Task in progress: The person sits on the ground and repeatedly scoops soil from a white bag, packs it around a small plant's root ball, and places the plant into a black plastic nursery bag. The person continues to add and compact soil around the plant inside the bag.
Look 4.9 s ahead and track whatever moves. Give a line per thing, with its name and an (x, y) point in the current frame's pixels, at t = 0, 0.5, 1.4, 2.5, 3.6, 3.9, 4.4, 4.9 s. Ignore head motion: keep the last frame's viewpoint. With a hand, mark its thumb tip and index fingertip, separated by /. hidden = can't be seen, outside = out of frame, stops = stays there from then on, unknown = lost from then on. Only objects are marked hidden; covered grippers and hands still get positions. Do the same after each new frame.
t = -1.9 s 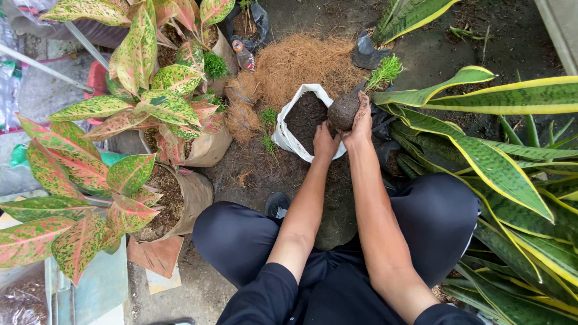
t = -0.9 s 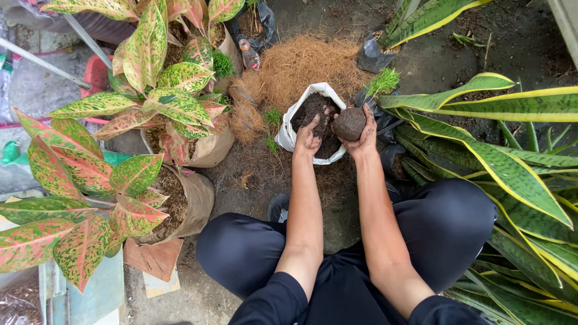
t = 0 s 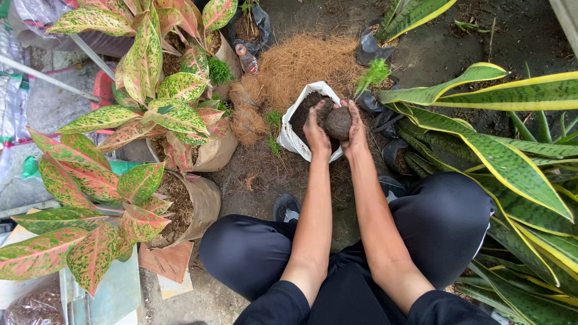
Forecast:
soil ball with green seedling: (339, 123) (334, 121) (332, 122) (336, 120) (335, 121) (342, 120) (331, 126) (324, 128)
left hand: (311, 110)/(322, 106) (308, 110)/(323, 96) (290, 98)/(310, 81) (319, 112)/(332, 103) (312, 111)/(324, 91) (330, 112)/(340, 98) (307, 101)/(323, 85) (301, 102)/(324, 104)
right hand: (355, 107)/(344, 104) (350, 108)/(343, 104) (349, 106)/(338, 105) (349, 103)/(337, 102) (348, 100)/(336, 96) (348, 102)/(337, 99) (342, 102)/(331, 102) (342, 100)/(329, 101)

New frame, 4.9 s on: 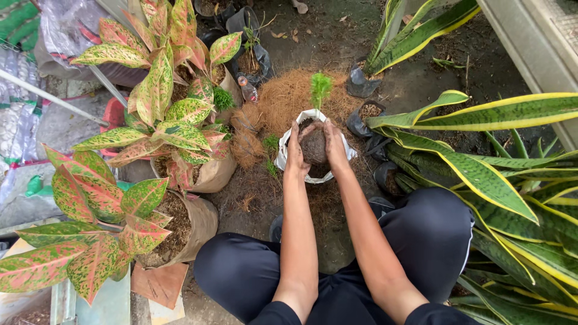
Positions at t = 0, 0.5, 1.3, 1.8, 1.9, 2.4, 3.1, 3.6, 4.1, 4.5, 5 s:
soil ball with green seedling: (314, 146) (321, 142) (336, 137) (334, 142) (333, 143) (335, 142) (333, 142) (328, 142) (331, 144) (331, 145) (328, 142)
left hand: (293, 122)/(314, 125) (308, 127)/(322, 127) (324, 120)/(326, 108) (321, 137)/(331, 130) (320, 138)/(331, 132) (322, 136)/(334, 131) (324, 136)/(337, 133) (300, 134)/(316, 120) (313, 138)/(329, 131) (320, 143)/(331, 132) (292, 144)/(317, 122)
right hand: (329, 120)/(318, 121) (336, 123)/(331, 131) (342, 125)/(329, 121) (334, 129)/(326, 129) (333, 131)/(326, 132) (339, 128)/(329, 129) (342, 127)/(330, 131) (347, 130)/(332, 127) (341, 128)/(327, 128) (338, 126)/(326, 131) (348, 126)/(333, 121)

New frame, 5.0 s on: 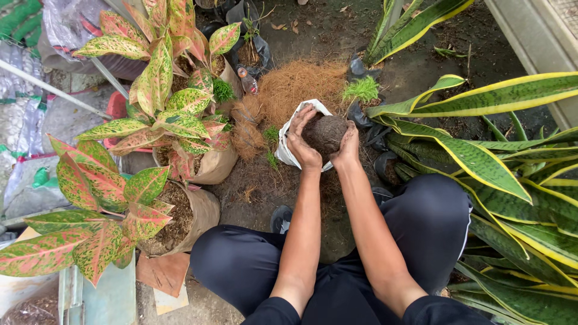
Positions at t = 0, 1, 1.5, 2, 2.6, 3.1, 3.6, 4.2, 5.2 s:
soil ball with green seedling: (326, 134) (311, 133) (325, 135) (326, 138) (325, 143) (324, 143) (324, 143) (338, 134) (337, 132)
left hand: (290, 133)/(315, 113) (270, 125)/(296, 114) (281, 121)/(297, 109) (287, 114)/(289, 107) (290, 110)/(296, 103) (287, 108)/(291, 98) (285, 104)/(278, 99) (343, 148)/(329, 126) (310, 131)/(312, 131)
right hand: (347, 119)/(331, 113) (335, 113)/(320, 118) (338, 118)/(326, 118) (332, 121)/(324, 122) (333, 121)/(325, 121) (330, 125)/(321, 126) (329, 124)/(323, 124) (356, 118)/(341, 116) (356, 117)/(346, 117)

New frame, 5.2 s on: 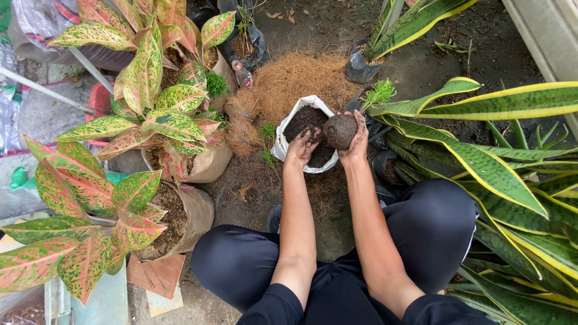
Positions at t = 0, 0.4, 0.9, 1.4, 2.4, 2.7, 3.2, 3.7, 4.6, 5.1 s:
soil ball with green seedling: (340, 131) (342, 134) (337, 134) (327, 126) (329, 138) (325, 136) (331, 134) (335, 139) (337, 138) (329, 137)
left hand: (310, 129)/(312, 129) (308, 130)/(309, 126) (294, 122)/(307, 119) (307, 118)/(310, 105) (308, 101)/(308, 88) (296, 95)/(304, 81) (300, 104)/(312, 86) (322, 105)/(323, 86) (314, 109)/(305, 89) (297, 120)/(298, 99)
right hand: (359, 116)/(349, 116) (360, 117)/(351, 117) (355, 117)/(346, 117) (344, 114)/(336, 113) (334, 119)/(326, 120) (339, 118)/(331, 120) (341, 115)/(333, 116) (340, 117)/(332, 118) (343, 120)/(330, 120) (337, 117)/(329, 120)

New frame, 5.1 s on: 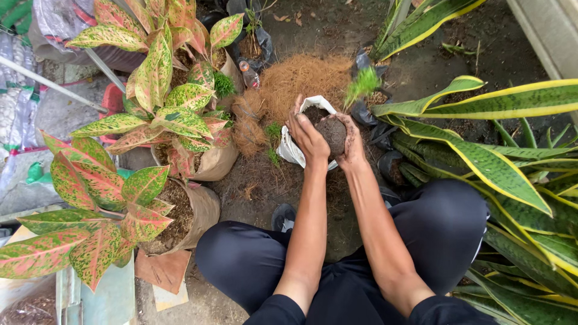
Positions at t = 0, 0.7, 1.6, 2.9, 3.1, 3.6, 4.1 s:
left hand: (300, 117)/(301, 97) (303, 107)/(293, 96) (274, 122)/(296, 98) (309, 137)/(320, 125) (310, 140)/(321, 128) (315, 139)/(325, 123) (312, 138)/(324, 125)
right hand: (340, 116)/(332, 118) (336, 117)/(329, 116) (350, 113)/(336, 117) (336, 120)/(315, 117) stops

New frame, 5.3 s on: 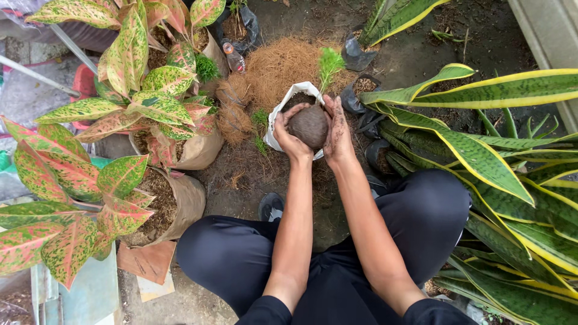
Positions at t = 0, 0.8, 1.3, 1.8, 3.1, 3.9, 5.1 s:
soil ball with green seedling: (309, 126) (311, 127) (331, 126) (317, 126) (317, 128) (331, 125) (327, 119)
left hand: (277, 116)/(299, 107) (292, 118)/(304, 107) (321, 117)/(326, 111) (279, 124)/(307, 106) (280, 114)/(305, 106) (272, 98)/(284, 92) (340, 130)/(321, 110)
right hand: (340, 99)/(322, 93) (332, 109)/(318, 105) (338, 107)/(328, 111) (348, 104)/(324, 104) (345, 104)/(319, 95) (355, 109)/(334, 106) (349, 104)/(334, 102)

